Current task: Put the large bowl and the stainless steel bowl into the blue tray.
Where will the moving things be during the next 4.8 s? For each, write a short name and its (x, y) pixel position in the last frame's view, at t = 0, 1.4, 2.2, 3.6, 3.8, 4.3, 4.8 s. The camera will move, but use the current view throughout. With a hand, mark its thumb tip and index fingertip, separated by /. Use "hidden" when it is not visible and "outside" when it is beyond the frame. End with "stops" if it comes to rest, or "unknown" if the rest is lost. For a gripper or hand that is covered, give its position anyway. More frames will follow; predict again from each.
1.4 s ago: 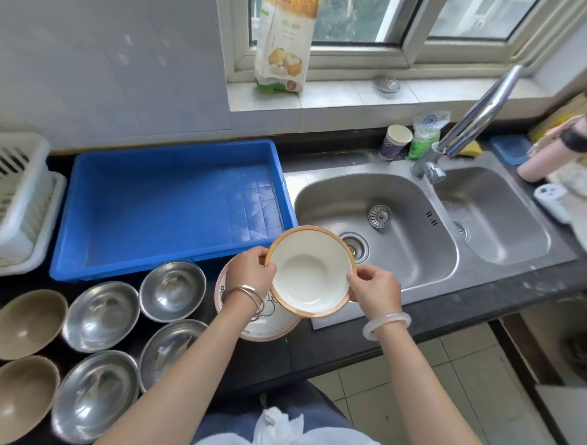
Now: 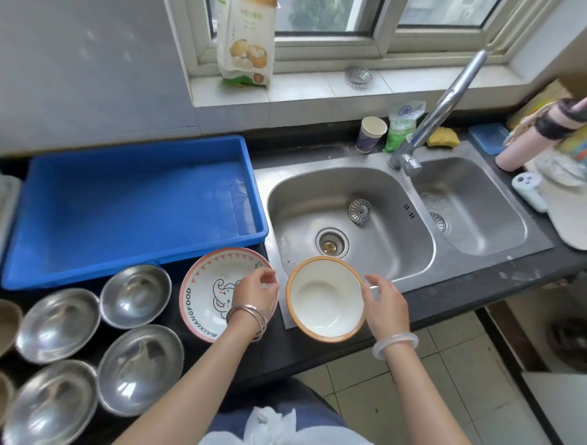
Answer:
orange-rimmed ceramic bowl: (326, 299) (326, 299) (326, 299) (326, 299) (326, 299) (321, 297) (300, 277)
large pink-rimmed cartoon bowl: (225, 294) (144, 237) (75, 207) (72, 199) stops
left hand: (277, 280)/(274, 270) (103, 255)/(98, 247) (53, 229)/(59, 213) (78, 223)/(82, 221) (138, 222)/(149, 221) (297, 289)/(294, 274) (268, 269)/(272, 256)
right hand: (363, 282)/(363, 276) (210, 217)/(198, 210) (140, 206)/(141, 197) (138, 196)/(136, 199) (184, 205)/(175, 211) (352, 286)/(352, 265) (339, 270)/(336, 260)

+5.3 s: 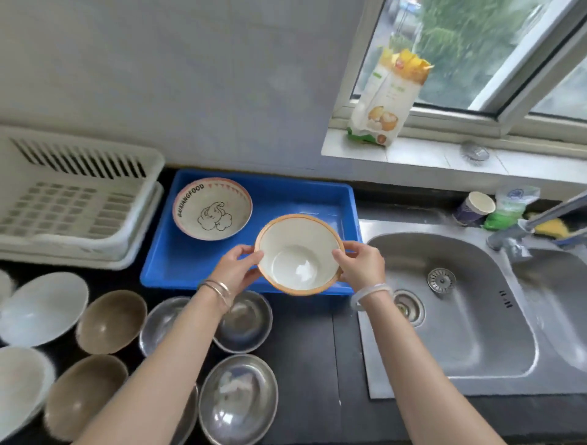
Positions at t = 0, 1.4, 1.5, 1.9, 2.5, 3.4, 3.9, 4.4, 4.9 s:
orange-rimmed ceramic bowl: (299, 254) (212, 202) stops
stainless steel bowl: (244, 321) (244, 321) (244, 321) (244, 321) (245, 321) (266, 350) (266, 348) (280, 273) (285, 227)
stainless steel bowl: (238, 400) (238, 400) (238, 400) (238, 400) (242, 400) (259, 345) (267, 354) (280, 279) (285, 232)
left hand: (262, 252)/(263, 252) (183, 214)/(182, 206) (186, 222)/(182, 217) (215, 326)/(214, 321) (209, 369)/(225, 358) (235, 335)/(237, 331) (241, 345)/(241, 334) (252, 267)/(250, 263) (263, 232)/(263, 225)
right hand: (337, 251)/(333, 246) (251, 195)/(246, 206) (255, 197)/(247, 203) (279, 291)/(274, 300) (276, 321)/(270, 328) (299, 340)/(295, 344) (292, 340)/(296, 333) (305, 267)/(302, 265) (306, 223)/(306, 225)

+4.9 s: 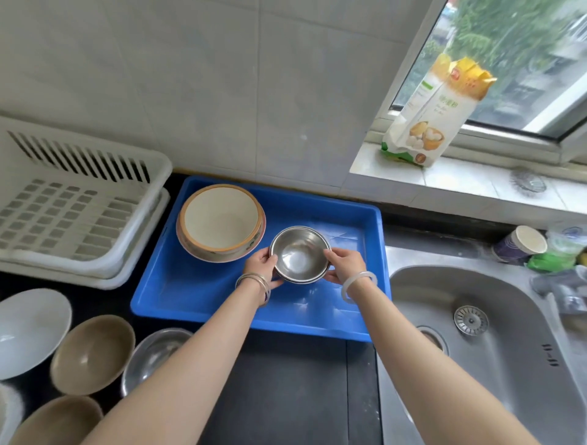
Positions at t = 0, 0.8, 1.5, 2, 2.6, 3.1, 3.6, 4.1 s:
stainless steel bowl: (300, 253) (294, 223) (293, 230) stops
stainless steel bowl: (300, 259) (294, 231) (294, 236) stops
stainless steel bowl: (154, 358) (154, 358) (154, 358) (154, 358) (204, 377) (221, 373) (210, 392) (210, 381)
stainless steel bowl: outside outside outside outside outside outside (210, 382) (211, 375)
left hand: (275, 258)/(276, 248) (278, 238)/(279, 231) (268, 266)/(266, 258) (144, 435)/(147, 403) (136, 433)/(156, 413) (131, 409)/(146, 405) (175, 379)/(175, 374) (179, 378)/(185, 362)
right hand: (324, 250)/(323, 251) (319, 229)/(317, 231) (314, 248)/(307, 252) (204, 364)/(210, 352) (235, 376)/(234, 360) (246, 378)/(247, 360) (253, 361)/(241, 369) (247, 362)/(239, 362)

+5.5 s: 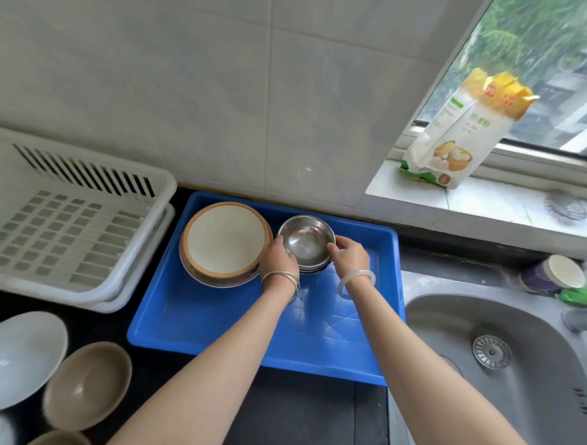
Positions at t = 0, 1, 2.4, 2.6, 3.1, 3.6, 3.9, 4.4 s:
brown bowl: (87, 385) (87, 385) outside outside (148, 405) (338, 309) (362, 282) (363, 260)
brown bowl: (60, 439) (60, 439) (133, 441) (133, 436) (165, 390) (336, 306) (358, 284) (359, 263)
left hand: (283, 249)/(284, 237) (201, 356)/(203, 343) outside outside (107, 423)/(110, 404) (308, 310)/(307, 299) (340, 291)/(337, 278) (346, 275)/(345, 260)
right hand: (332, 244)/(328, 241) (263, 333)/(248, 342) (142, 419)/(140, 415) (146, 420)/(147, 411) (195, 376)/(192, 360) (363, 315)/(356, 316) (377, 302)/(371, 300) (371, 281)/(366, 272)

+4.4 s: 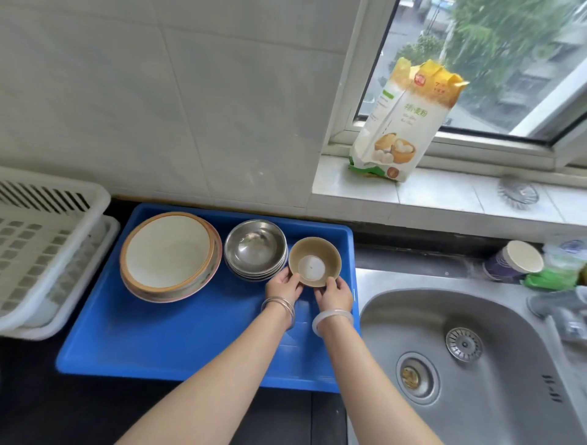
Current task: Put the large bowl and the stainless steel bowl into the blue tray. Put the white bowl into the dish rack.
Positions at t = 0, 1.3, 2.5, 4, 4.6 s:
left hand: (299, 278)/(300, 263) (66, 425)/(63, 395) outside outside outside
right hand: (328, 282)/(324, 274) (157, 366)/(148, 369) outside outside outside

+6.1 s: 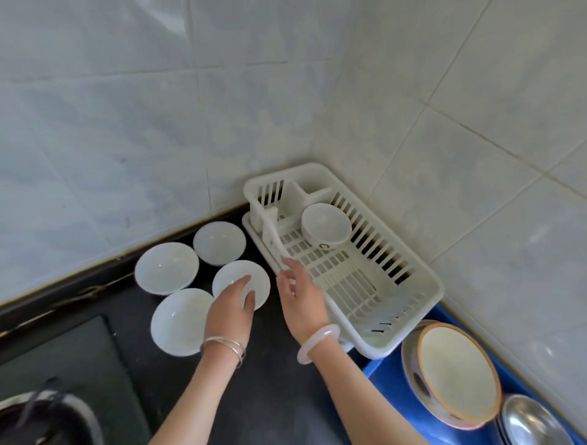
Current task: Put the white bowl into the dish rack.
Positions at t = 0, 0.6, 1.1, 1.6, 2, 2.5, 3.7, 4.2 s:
white bowl: (242, 283) (240, 285) (185, 316) (186, 320) (229, 293) (372, 252) (380, 274) (375, 274)
white bowl: (182, 322) (187, 321) (186, 331) (187, 328) (230, 301) (368, 264) (375, 284) (368, 284)
left hand: (250, 289)/(246, 270) (173, 344)/(149, 318) (150, 328)/(158, 313) (167, 338)/(160, 322) (206, 309)/(200, 283) (350, 257)/(350, 243) (356, 261)/(360, 262) (189, 270)/(178, 255)
right hand: (280, 273)/(282, 256) (262, 298)/(263, 280) (222, 304)/(221, 311) (213, 312)/(214, 297) (258, 292)/(252, 272) (392, 231)/(385, 252) (398, 249)/(393, 260) (251, 253)/(250, 257)

